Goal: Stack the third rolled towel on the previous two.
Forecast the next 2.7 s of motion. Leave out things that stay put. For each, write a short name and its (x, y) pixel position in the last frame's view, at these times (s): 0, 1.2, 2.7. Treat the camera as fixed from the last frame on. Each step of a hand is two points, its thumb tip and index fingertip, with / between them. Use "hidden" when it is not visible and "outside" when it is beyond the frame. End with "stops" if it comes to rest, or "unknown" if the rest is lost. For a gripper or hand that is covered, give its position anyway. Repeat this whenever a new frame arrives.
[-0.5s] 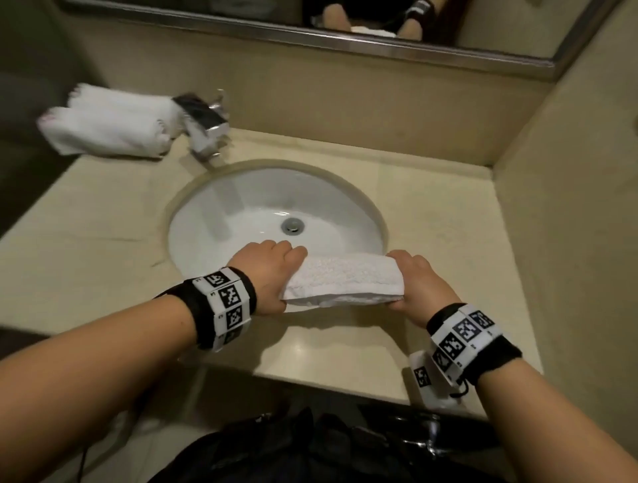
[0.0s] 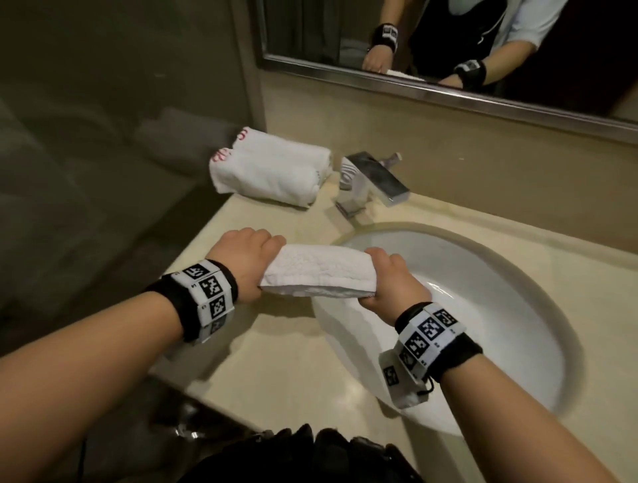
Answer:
rolled white towel: (314, 271) (252, 203) (259, 187)
left hand: (263, 286)/(281, 242) (230, 210)/(247, 176) (234, 191)/(246, 161)
right hand: (359, 293)/(363, 258) (310, 190)/(334, 190) (270, 204)/(282, 175)

